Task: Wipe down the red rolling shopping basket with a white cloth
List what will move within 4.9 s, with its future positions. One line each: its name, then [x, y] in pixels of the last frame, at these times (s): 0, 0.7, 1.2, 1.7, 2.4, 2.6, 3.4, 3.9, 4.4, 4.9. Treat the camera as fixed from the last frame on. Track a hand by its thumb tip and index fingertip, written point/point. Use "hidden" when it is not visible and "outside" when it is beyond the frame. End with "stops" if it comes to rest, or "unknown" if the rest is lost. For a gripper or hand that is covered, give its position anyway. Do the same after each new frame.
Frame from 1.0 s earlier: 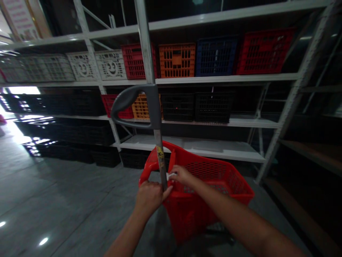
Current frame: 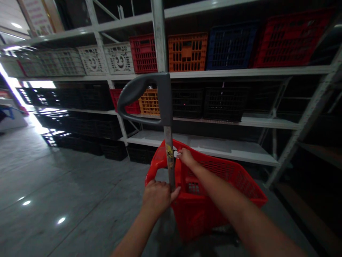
red rolling shopping basket: [203, 190] [206, 187] [205, 188] [202, 184] stops
white cloth: [186, 175] [200, 184] [190, 183] [249, 192] [200, 203] [192, 221] [201, 240] [205, 236] [206, 228] [203, 191]
left hand: [179, 187]/[167, 192] [177, 181]/[164, 183] [174, 179]/[160, 181] [169, 173]/[157, 176] [183, 198]/[175, 184] [197, 213]/[197, 207] [207, 231]/[204, 228] [207, 225]/[205, 221] [204, 217]/[196, 212] [161, 171]/[158, 165]

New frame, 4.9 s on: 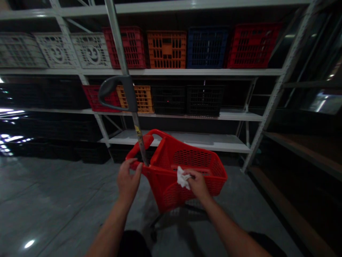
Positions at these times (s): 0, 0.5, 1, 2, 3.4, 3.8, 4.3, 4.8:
red rolling shopping basket: [181, 171] [180, 169] [180, 169] [180, 170] [178, 167] [175, 169] [173, 169] [171, 170]
white cloth: [183, 178] [153, 166] [155, 171] [186, 174] [214, 180] [210, 187] [202, 188] [209, 193]
left hand: [144, 165]/[140, 160] [150, 161]/[145, 166] [151, 160]/[145, 165] [152, 160]/[146, 165] [184, 173]/[179, 172] [177, 175]/[172, 173] [171, 173]/[167, 174] [194, 182]/[194, 182]
right hand: [184, 178]/[182, 175] [155, 169]/[149, 165] [156, 170]/[152, 168] [186, 172]/[183, 172] [215, 180]/[210, 176] [212, 187]/[206, 183] [204, 193]/[198, 188] [210, 191]/[207, 188]

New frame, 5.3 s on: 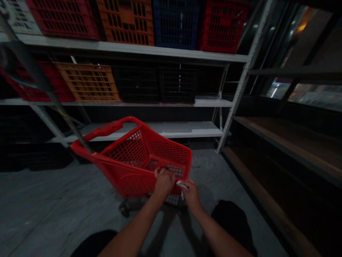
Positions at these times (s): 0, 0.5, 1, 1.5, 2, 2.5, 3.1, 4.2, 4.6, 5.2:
red rolling shopping basket: [143, 161] [142, 162] [142, 164] [145, 164] [149, 165] [149, 165] [150, 165] [151, 167] [151, 166] [147, 165]
white cloth: [181, 186] [187, 173] [186, 167] [183, 178] [177, 188] [176, 187] [187, 172] [174, 167] [173, 175] [162, 188]
left hand: [174, 174]/[174, 178] [171, 177]/[171, 181] [168, 182]/[169, 185] [164, 185]/[164, 190] [155, 188]/[156, 193] [146, 189]/[146, 194] [175, 187]/[171, 191] [161, 201]/[153, 206] [156, 201]/[149, 205] [156, 185]/[156, 188]
right hand: [182, 184]/[179, 184] [186, 171]/[184, 170] [187, 167]/[184, 167] [186, 179]/[181, 175] [181, 186]/[176, 183] [180, 190]/[174, 187] [187, 175]/[187, 175] [175, 168]/[173, 170] [175, 174]/[172, 174] [163, 188]/[160, 188]

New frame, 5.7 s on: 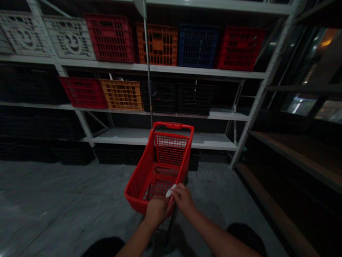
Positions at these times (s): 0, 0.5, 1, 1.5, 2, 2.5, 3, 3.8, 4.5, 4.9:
white cloth: [170, 191] [172, 182] [179, 172] [185, 165] [185, 164] [197, 153] [203, 151] [200, 163] [209, 153] [208, 154]
left hand: [173, 201]/[168, 203] [162, 213]/[157, 215] [155, 217]/[150, 219] [160, 195]/[154, 198] [157, 194]/[152, 195] [146, 190]/[141, 195] [145, 181]/[140, 188] [180, 168]/[173, 172] [180, 171]/[173, 174] [180, 171]/[172, 175]
right hand: [173, 190]/[170, 190] [175, 180]/[171, 181] [182, 172]/[178, 174] [187, 168]/[183, 168] [188, 166]/[186, 165] [199, 153]/[197, 155] [207, 153]/[203, 151] [203, 166]/[201, 165] [213, 153]/[210, 152] [209, 153]/[206, 154]

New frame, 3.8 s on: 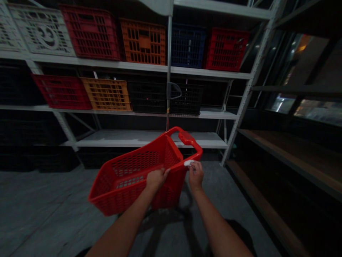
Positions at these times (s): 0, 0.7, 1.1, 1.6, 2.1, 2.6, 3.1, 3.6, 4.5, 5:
red rolling shopping basket: [144, 177] [143, 176] [144, 177] [144, 177] [141, 177] [142, 176] [141, 177] [140, 176] [137, 173] [135, 173]
white cloth: [189, 163] [198, 154] [197, 154] [197, 156] [198, 159] [198, 169] [199, 164] [178, 164] [175, 146] [176, 147]
left hand: [169, 169]/[163, 175] [169, 173]/[162, 176] [169, 173]/[161, 177] [165, 176]/[159, 180] [160, 176]/[154, 181] [157, 176]/[150, 182] [153, 178]/[148, 183] [177, 181]/[171, 179] [174, 185]/[165, 186] [173, 186]/[163, 187]
right hand: [193, 167]/[190, 165] [202, 153]/[199, 152] [198, 153]/[196, 154] [197, 156]/[195, 156] [198, 157]/[196, 156] [198, 168]/[198, 167] [200, 162]/[198, 159] [182, 164]/[177, 164] [177, 147]/[174, 147] [177, 146]/[174, 149]

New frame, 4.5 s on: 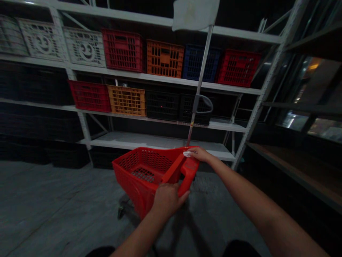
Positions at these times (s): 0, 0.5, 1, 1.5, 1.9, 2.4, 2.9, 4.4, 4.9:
white cloth: [187, 153] [187, 154] [177, 171] [175, 178] [185, 157] [198, 160] [196, 162] [183, 156] [158, 169]
left hand: [188, 192]/[178, 192] [187, 193]/[176, 193] [183, 193]/[173, 193] [181, 192]/[172, 191] [180, 192]/[170, 192] [177, 189]/[166, 190] [175, 190]/[166, 190] [174, 181]/[166, 179] [166, 182]/[159, 177]
right hand: [190, 154]/[186, 154] [189, 154]/[185, 156] [179, 167]/[178, 171] [177, 176]/[177, 180] [187, 162]/[183, 161] [198, 169]/[197, 161] [195, 168]/[195, 162] [184, 148]/[185, 147] [159, 167]/[158, 169]

